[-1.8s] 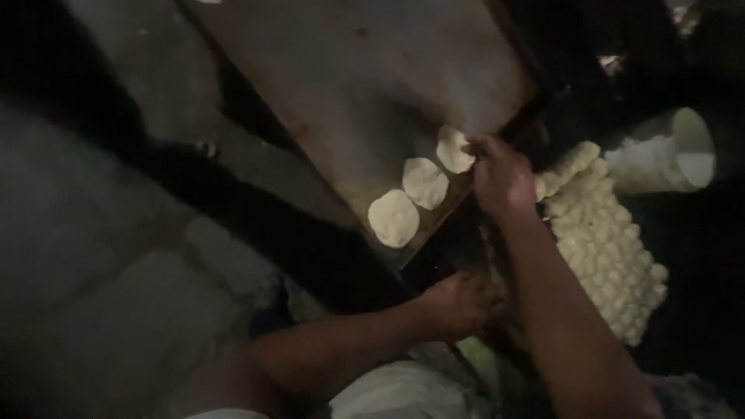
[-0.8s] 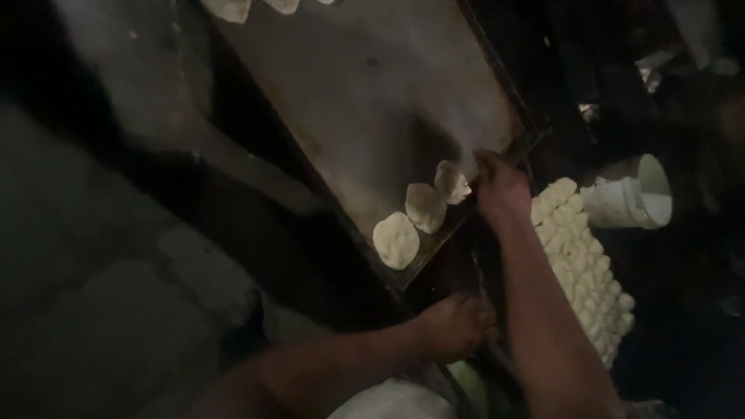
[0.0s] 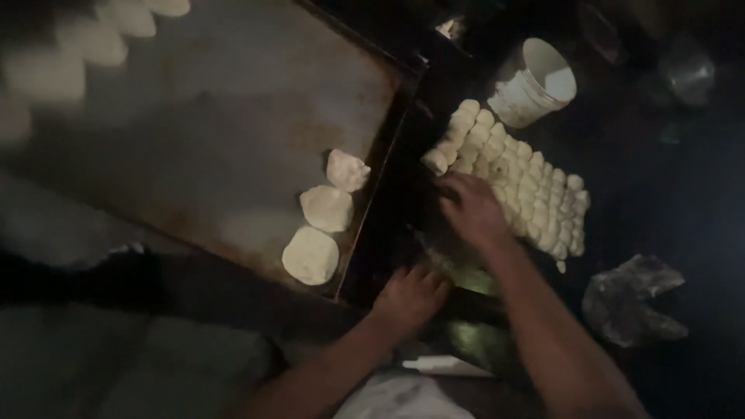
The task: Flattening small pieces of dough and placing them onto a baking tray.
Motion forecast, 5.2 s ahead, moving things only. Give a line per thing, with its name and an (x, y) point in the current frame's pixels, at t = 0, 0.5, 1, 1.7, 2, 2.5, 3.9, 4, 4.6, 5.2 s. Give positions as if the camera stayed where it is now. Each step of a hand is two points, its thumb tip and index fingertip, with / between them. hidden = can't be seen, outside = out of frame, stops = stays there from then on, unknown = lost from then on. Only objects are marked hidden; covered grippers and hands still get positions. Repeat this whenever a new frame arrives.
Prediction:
dark rolling pin: (460, 303) (457, 271) (446, 271) (458, 323) (457, 327) (425, 315) (421, 276) (430, 273) (459, 302) (438, 326)
pale dough piece: hidden (552, 267) (495, 329) (499, 317) (498, 320) (437, 247) (372, 145) stops
pale dough piece: (435, 162) (435, 162) (435, 162) (435, 162) (435, 162) (435, 162) (435, 162) (486, 324) (473, 335) (488, 315)
left hand: (429, 304)/(444, 282) (423, 279)/(425, 271) (431, 289)/(431, 250) (458, 342)/(464, 306) (436, 346)/(462, 319) (402, 315)/(415, 297) (415, 292)/(412, 254) (419, 289)/(419, 250) (468, 300)/(452, 279) (413, 334)/(434, 302)
right hand: (445, 201)/(446, 180) (540, 285)/(542, 273) (463, 365)/(483, 326) (537, 360)/(538, 350) (506, 323)/(515, 312) (461, 237)/(457, 227) (481, 353)/(480, 322) (458, 362)/(469, 327) (528, 323)/(523, 317) (492, 320)/(499, 318)

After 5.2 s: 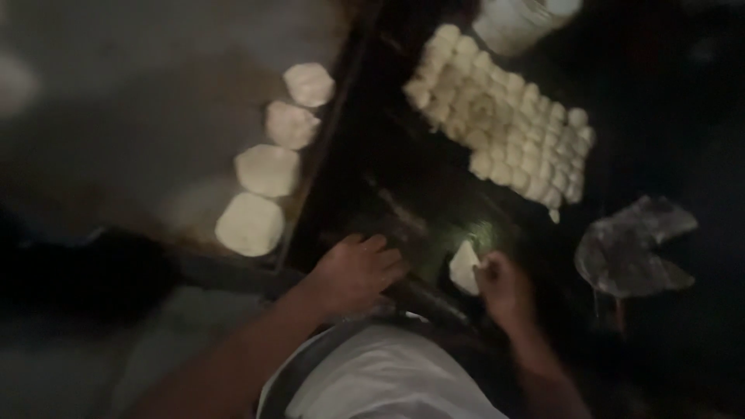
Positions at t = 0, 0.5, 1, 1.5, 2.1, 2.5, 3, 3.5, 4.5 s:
dark rolling pin: (407, 291) (401, 281) (396, 272) (391, 246) (446, 278) (441, 266) (432, 278) (420, 257) (418, 231)
pale dough piece: (467, 268) (329, 45) (355, 65) stops
pale dough piece: hidden hidden hidden (479, 258) (479, 255) (480, 253) (482, 249) outside (364, 40)
left hand: (382, 303)/(400, 267) (377, 280)/(380, 264) (374, 267)/(377, 254) (394, 257)/(375, 226) (426, 291)/(431, 253) (437, 275)/(433, 245) (405, 284)/(424, 247) (401, 262)/(407, 241) (397, 241)/(399, 219)
right hand: (475, 271)/(483, 267) (363, 90)/(361, 79) (397, 91)/(397, 71) (487, 267)/(488, 245) (531, 305)/(526, 297) (518, 284)/(515, 279) (484, 244)/(491, 242) (362, 8)/outside (503, 265)/(515, 251)

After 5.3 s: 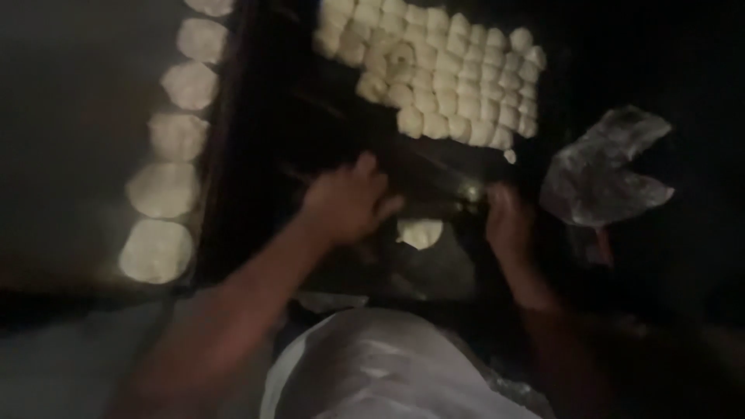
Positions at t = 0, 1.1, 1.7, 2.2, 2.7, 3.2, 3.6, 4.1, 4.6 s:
dark rolling pin: (407, 204) (369, 218) (358, 246) (369, 214) (379, 179) (438, 235) (440, 239) (407, 259) (404, 227)
pale dough piece: (419, 233) (247, 181) (114, 220) (157, 205) stops
pale dough piece: hidden hidden hidden (398, 108) (474, 210) (507, 222) (507, 222) (453, 223) (62, 129)
left hand: (399, 204)/(377, 192) (347, 244)/(355, 206) (341, 241)/(340, 217) (352, 230)/(351, 207) (369, 202)/(356, 167) (420, 254)/(425, 215) (432, 249)/(426, 206) (379, 270)/(392, 239) (378, 217)/(388, 197)
right hand: (496, 196)/(495, 193) (288, 152)/(286, 136) (184, 214)/(167, 201) (439, 112)/(439, 92) (490, 242)/(480, 200) (545, 245)/(543, 239) (534, 244)/(532, 238) (490, 224)/(493, 214) (195, 132)/(170, 113)

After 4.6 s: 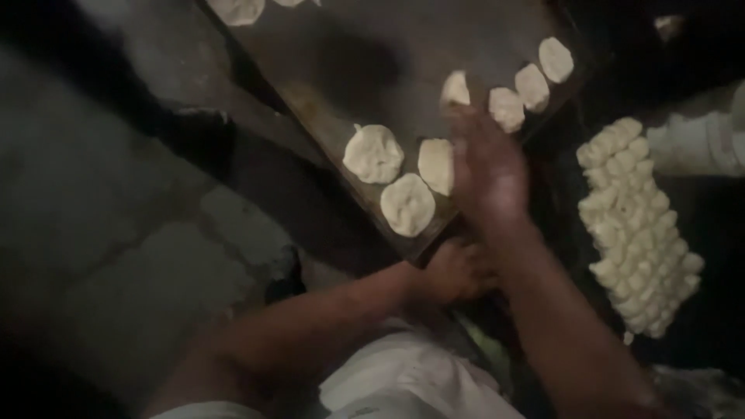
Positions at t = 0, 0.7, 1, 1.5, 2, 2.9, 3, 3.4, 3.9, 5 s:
dark rolling pin: (495, 308) (503, 304) (508, 293) (529, 289) (531, 312) (504, 337) (515, 332) (522, 330) (520, 307) (563, 340)
pale dough piece: (455, 91) (446, 142) stops
pale dough piece: hidden hidden (647, 260) (573, 365) (555, 351) (575, 344) (563, 277) (481, 99) (496, 114) (496, 114)
pale dough piece: hidden hidden hidden hidden hidden hidden hidden hidden (641, 287) (592, 380)
left hand: (480, 283)/(500, 276) (478, 286)/(494, 276) (487, 293)/(510, 271) (505, 295)/(524, 263) (548, 312)/(532, 282) (477, 316)/(509, 308) (498, 303)/(515, 299) (504, 305)/(517, 299) (500, 300)/(511, 293) (589, 348)/(574, 314)
right hand: (458, 135)/(457, 112) (557, 190)/(561, 169) (645, 276)/(658, 265) (518, 382)/(563, 355) (610, 354)/(607, 346) (587, 337)/(587, 328) (585, 268)/(585, 254) (493, 141)/(482, 119) (628, 299)/(637, 283) (643, 401)/(642, 387)

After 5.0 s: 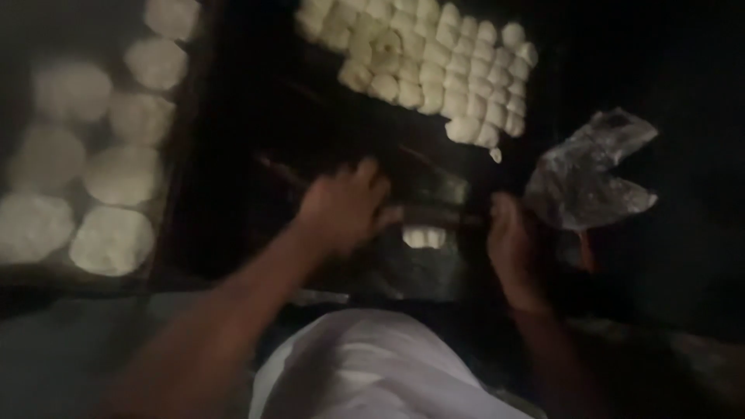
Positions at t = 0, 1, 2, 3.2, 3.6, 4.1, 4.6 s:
dark rolling pin: (402, 214) (358, 227) (368, 217) (344, 199) (405, 192) (380, 237) (351, 227)
pale dough piece: (424, 236) (287, 138) (114, 16) stops
pale dough piece: hidden hidden hidden (425, 218) (413, 226) (421, 205) (230, 44)
left hand: (400, 214)/(380, 190) (326, 230)/(335, 210) (342, 227)/(344, 201) (353, 215)/(342, 178) (403, 178)/(385, 160) (346, 244)/(362, 220) (324, 233)/(327, 213)
right hand: (502, 209)/(498, 197) (310, 107)/(310, 75) (264, 36)/(270, 34) (434, 258)/(442, 223) (502, 185)/(500, 179) (434, 198)/(442, 184) (263, 16)/(266, 9)

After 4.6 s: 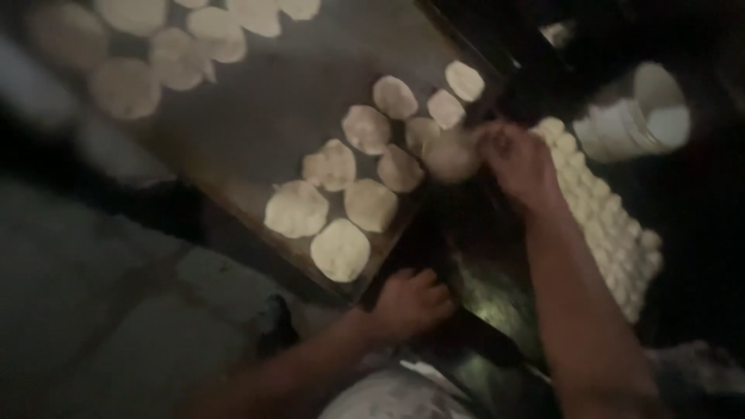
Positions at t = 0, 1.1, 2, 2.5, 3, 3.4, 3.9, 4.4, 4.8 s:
dark rolling pin: (463, 329) (473, 301) (499, 341) (495, 335) (486, 337) (483, 345) (470, 340) (473, 336) (477, 337)
pale dough piece: (454, 155) (427, 80) stops
pale dough piece: hidden (623, 307) (519, 370) (519, 370) (545, 311) (480, 17) (447, 44) stops
left hand: (435, 321)/(446, 306) (446, 319)/(467, 284) (496, 355)/(506, 315) (476, 351)/(496, 323) (449, 328)/(468, 313) (455, 333)/(466, 318) (440, 343)/(453, 325) (451, 327)/(455, 314) (443, 332)/(448, 321)
right hand: (482, 145)/(482, 139) (619, 318)/(621, 302) (583, 379)/(575, 368) (557, 349)/(554, 337) (556, 284)/(559, 272) (494, 29)/(497, 39) (488, 36)/(481, 25) (444, 62)/(461, 69) (453, 63)/(457, 59)

